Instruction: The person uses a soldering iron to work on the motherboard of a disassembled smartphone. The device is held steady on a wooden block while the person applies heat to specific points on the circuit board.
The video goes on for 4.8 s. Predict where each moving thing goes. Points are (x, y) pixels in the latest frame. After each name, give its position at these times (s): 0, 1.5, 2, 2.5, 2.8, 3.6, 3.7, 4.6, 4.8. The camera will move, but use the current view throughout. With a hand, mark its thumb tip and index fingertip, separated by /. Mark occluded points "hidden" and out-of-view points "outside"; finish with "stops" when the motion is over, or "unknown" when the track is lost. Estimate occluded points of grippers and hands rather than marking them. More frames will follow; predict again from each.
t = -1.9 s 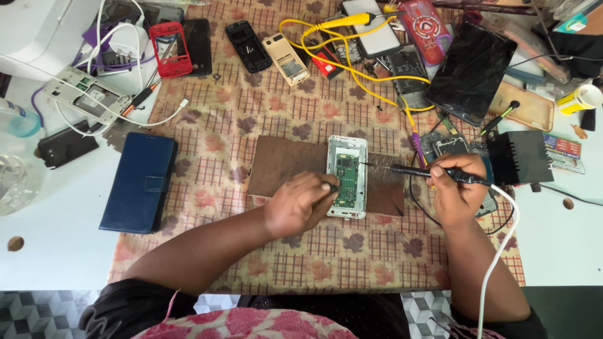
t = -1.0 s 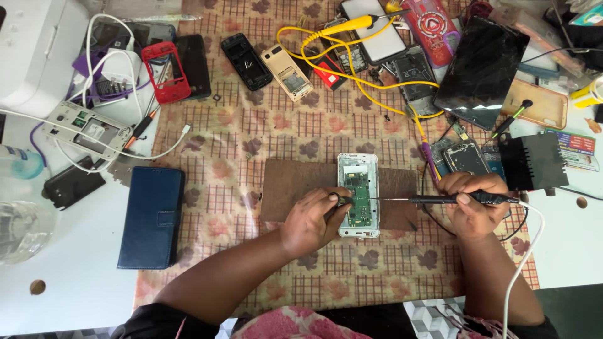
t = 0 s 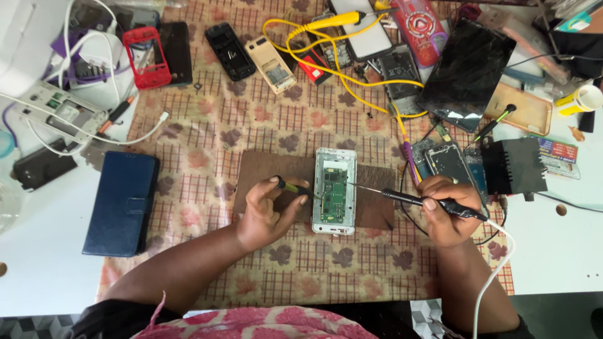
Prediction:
black soldering iron with white cord: (420, 201) (418, 190) (419, 187) (417, 187) stops
small black and green screwdriver: (296, 189) (320, 194) (321, 196) stops
left hand: (303, 198)/(279, 180) (324, 206)/(318, 196) (323, 204)/(318, 197) (324, 211)/(317, 200) (325, 210)/(318, 200) (324, 210)/(319, 201) (324, 211)/(319, 201) (323, 218)/(320, 203) (324, 218)/(319, 203)
right hand: (427, 201)/(439, 195) (425, 191)/(439, 186) (427, 186)/(439, 180) (425, 186)/(436, 181) (423, 188)/(434, 183) stops

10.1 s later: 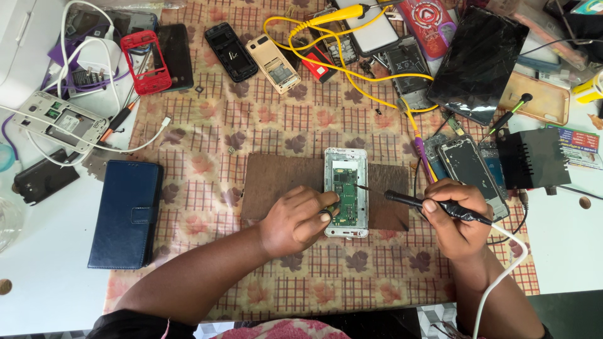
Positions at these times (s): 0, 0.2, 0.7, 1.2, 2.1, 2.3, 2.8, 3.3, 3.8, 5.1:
right hand: (427, 203)/(436, 197) (427, 202)/(436, 197) (428, 202)/(438, 198) (426, 204)/(437, 199) (424, 206)/(434, 200) (425, 206)/(435, 200) (423, 206)/(432, 200) (426, 200)/(436, 194) (430, 196)/(441, 190) (417, 211)/(428, 206)

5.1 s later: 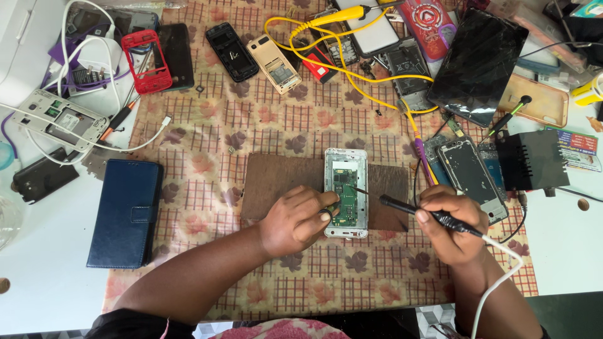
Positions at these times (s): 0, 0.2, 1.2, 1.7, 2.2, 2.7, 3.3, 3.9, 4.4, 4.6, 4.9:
left hand: (331, 229)/(326, 215) (332, 231)/(326, 214) (333, 225)/(328, 213) (332, 231)/(328, 214) (331, 234)/(327, 214) (334, 227)/(328, 214) (332, 232)/(327, 215) (330, 231)/(329, 217) (333, 216)/(328, 218) stops

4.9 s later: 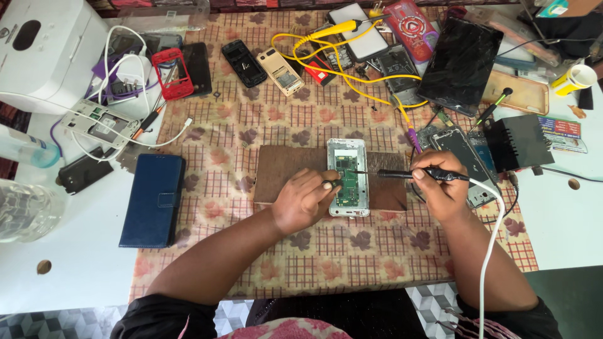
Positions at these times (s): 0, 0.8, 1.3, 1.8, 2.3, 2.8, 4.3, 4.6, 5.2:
black soldering iron with white cord: (412, 174) (410, 174) (409, 173) (405, 177) (410, 175) (410, 175) (415, 162) (415, 163) (412, 172)
right hand: (416, 171)/(420, 167) (412, 170)/(417, 167) (411, 170)/(415, 168) (407, 174)/(413, 170) (414, 172)/(418, 168) (415, 171)/(419, 166) (426, 154)/(427, 151) (425, 154)/(426, 151) (418, 165)/(422, 164)

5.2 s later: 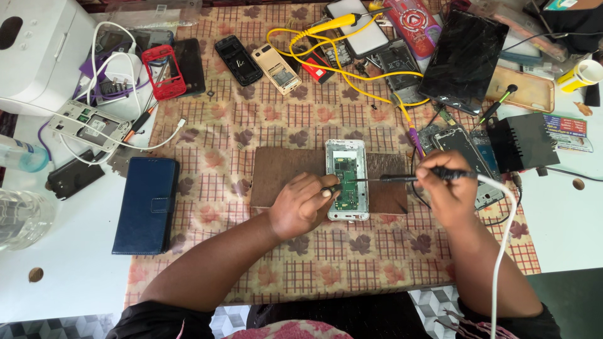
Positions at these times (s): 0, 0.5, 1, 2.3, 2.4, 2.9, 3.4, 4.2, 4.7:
black soldering iron with white cord: (415, 177) (418, 177) (417, 175) (425, 164) (423, 165) (418, 167) (417, 170) (417, 172) (416, 175)
right hand: (420, 169)/(425, 169) (426, 172)/(431, 168) (425, 169)/(429, 167) (441, 153)/(441, 150) (439, 155)/(440, 152) (430, 158)/(433, 156) (426, 161)/(429, 159) (426, 165)/(428, 163) (424, 169)/(428, 166)

